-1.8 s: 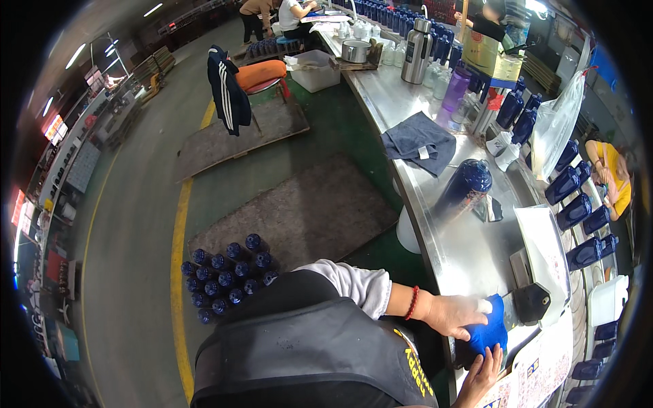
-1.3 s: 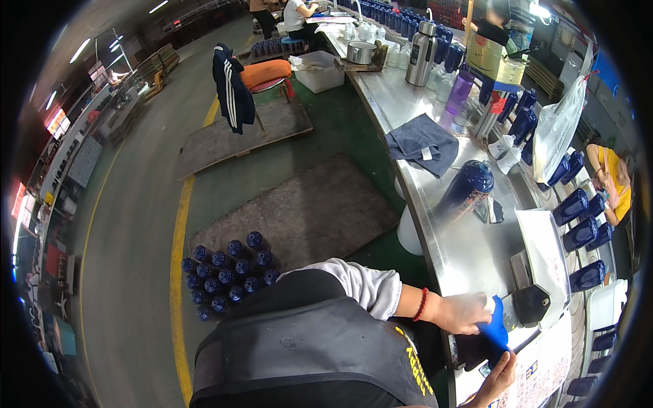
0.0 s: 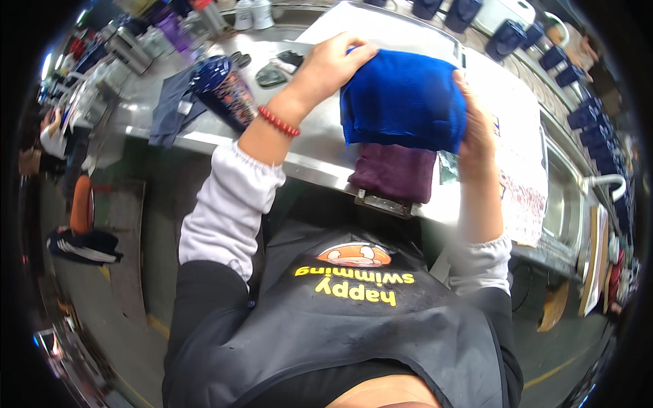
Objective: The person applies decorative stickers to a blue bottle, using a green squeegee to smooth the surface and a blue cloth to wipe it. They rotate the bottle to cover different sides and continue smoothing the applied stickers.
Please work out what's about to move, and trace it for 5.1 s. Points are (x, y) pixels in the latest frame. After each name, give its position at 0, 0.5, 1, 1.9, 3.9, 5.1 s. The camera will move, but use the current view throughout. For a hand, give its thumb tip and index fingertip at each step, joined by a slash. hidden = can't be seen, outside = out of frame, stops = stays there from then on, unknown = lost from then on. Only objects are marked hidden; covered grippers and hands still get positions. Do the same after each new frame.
blue cloth: (402, 100) (417, 108) (369, 138) (369, 142) (389, 144) (409, 115)
left hand: (376, 53)/(367, 50) (403, 116)/(402, 98) (394, 59)/(398, 51) (385, 79)/(386, 69) (359, 99)/(351, 91) (348, 126)/(367, 113)
right hand: (458, 75)/(437, 70) (438, 97)/(424, 84) (427, 133)/(417, 118) (395, 100)/(396, 94) (432, 101)/(436, 98) (477, 167)/(469, 148)

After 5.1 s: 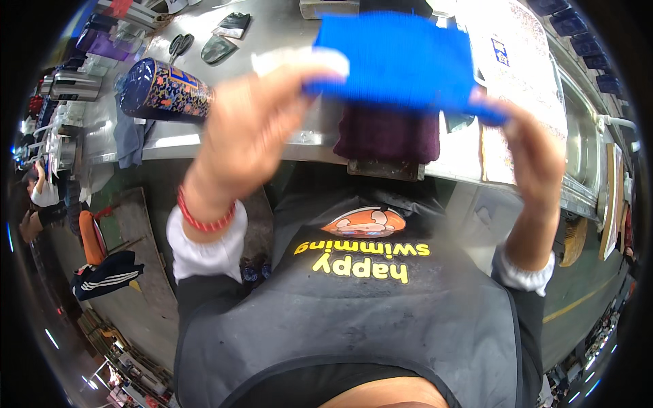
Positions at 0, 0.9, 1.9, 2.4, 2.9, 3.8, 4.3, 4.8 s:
blue cloth: (396, 63) (389, 98) (386, 129) (383, 124) (354, 124) stops
blue bottle with floral pattern: (168, 92) (168, 92) (168, 92) (168, 92) (168, 92) (211, 62) (425, 71) (417, 55)
left hand: (310, 100)/(333, 74) (327, 125)/(358, 101) (361, 103)/(355, 83) (379, 137)/(386, 101) (133, 99)/(119, 91) outside outside outside
right hand: (499, 124)/(485, 98) (455, 139)/(429, 110) (413, 115)/(407, 93) (397, 148)/(391, 109) (411, 117)/(398, 74) (397, 92)/(403, 21) (439, 133)/(477, 88) (419, 142)/(458, 93)

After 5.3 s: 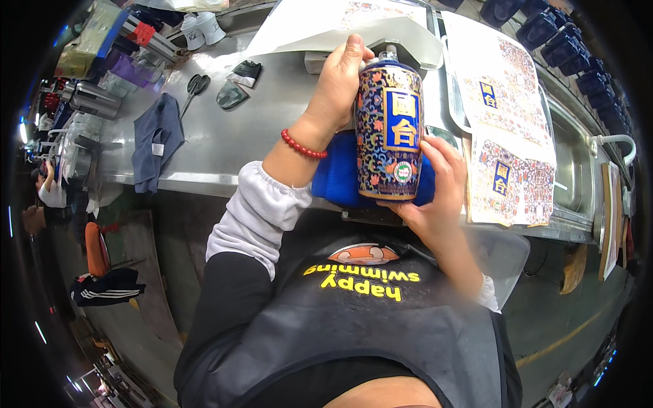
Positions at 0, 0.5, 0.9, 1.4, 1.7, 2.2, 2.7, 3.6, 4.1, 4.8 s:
blue bottle with floral pattern: (390, 130) (386, 129) (388, 130) (388, 126) (386, 119) (388, 117) (389, 116) (388, 116) (385, 116) (380, 115)
green squeegee: (442, 138) (442, 138) (442, 138) (442, 138) (442, 138) (442, 138) (437, 156) (396, 212) (444, 198) (436, 179)
left hand: (352, 35)/(374, 55) (377, 29)/(384, 53) (381, 33)/(383, 54) (378, 31)/(383, 55) (381, 32)/(376, 47) (386, 193)/(357, 117) (382, 187)/(352, 116) (384, 183)/(354, 111) (386, 187)/(354, 110) (385, 184)/(347, 110)
right hand: (382, 195)/(422, 142) (376, 194)/(420, 141) (376, 191)/(420, 142) (376, 190)/(419, 142) (376, 182)/(418, 131) (450, 162)/(462, 132) (446, 164)/(453, 137) (422, 219)/(410, 206) (436, 197)/(444, 175) (433, 166)/(436, 144)

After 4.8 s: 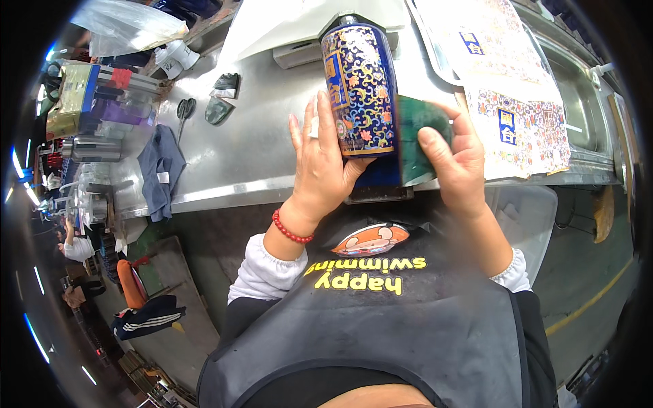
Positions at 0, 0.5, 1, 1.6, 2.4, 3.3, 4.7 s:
blue bottle with floral pattern: (359, 90) (360, 83) (361, 81) (362, 82) (366, 89) (368, 88) (343, 110)
green squeegee: (422, 139) (425, 130) (408, 78) (365, 152) (378, 176) (379, 98) (553, 48)
left hand: (380, 158)/(321, 94) (368, 160)/(394, 139) (377, 170)/(402, 154) (370, 161)/(337, 96) (382, 156)/(325, 89) (385, 159)/(325, 92) (358, 172)/(311, 109)
right hand: (423, 128)/(422, 104) (422, 126)/(422, 102) (409, 76)/(405, 57) (412, 153)/(385, 142) (405, 169)/(403, 148) (395, 90)/(390, 67) (553, 33)/(541, 25)

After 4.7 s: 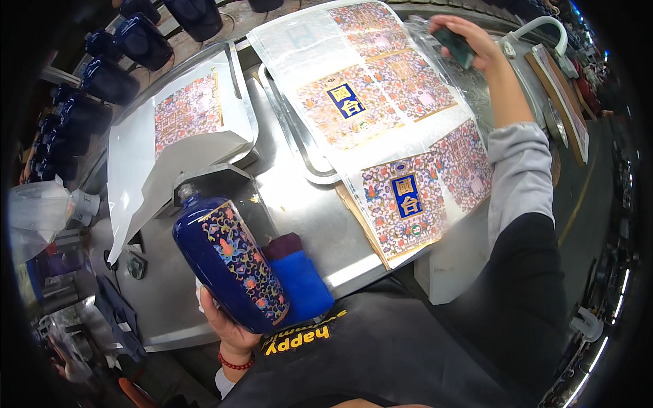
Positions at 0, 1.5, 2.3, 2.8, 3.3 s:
floral decal sticker: (369, 29) (381, 25) (381, 12) (468, 31) (481, 97)
left hand: (269, 309)/(202, 285) (277, 311)/(208, 286) (270, 305)/(205, 286) (267, 310)/(197, 280) (271, 297)/(202, 265)
right hand: (450, 25)/(434, 20) (394, 3)/(395, 3) outside (490, 31)/(489, 39) (488, 96)/(494, 96)

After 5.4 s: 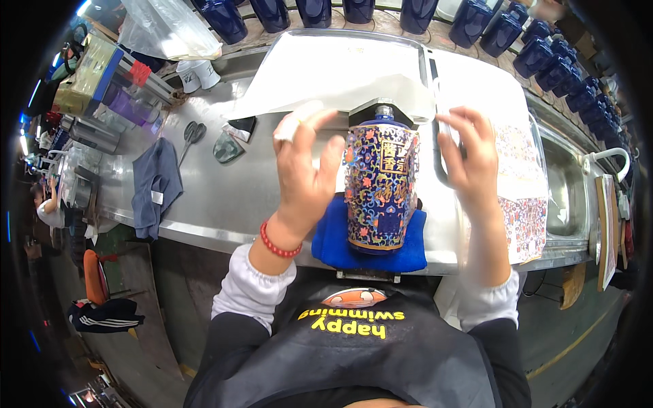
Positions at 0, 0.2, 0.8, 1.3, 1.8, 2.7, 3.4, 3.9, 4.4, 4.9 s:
floral decal sticker: (382, 186) (383, 187) (382, 186) (396, 183) (397, 182) (398, 177) (392, 184) stops
left hand: (352, 147)/(349, 128) (381, 197)/(366, 136) (367, 229)/(347, 141) (379, 257)/(346, 182) (389, 242)/(377, 185) (405, 203)/(369, 134) (380, 225)/(373, 144) (384, 242)/(374, 143) (387, 240)/(373, 142) (359, 241)/(354, 172)
right hand: (425, 141)/(425, 119) (401, 194)/(414, 146) (411, 198)/(420, 143) (414, 208)/(423, 153) (408, 201)/(416, 145) (406, 193)/(417, 134) (412, 215)/(428, 152) (400, 245)/(422, 155) (403, 251)/(426, 154) (400, 239)/(432, 151)

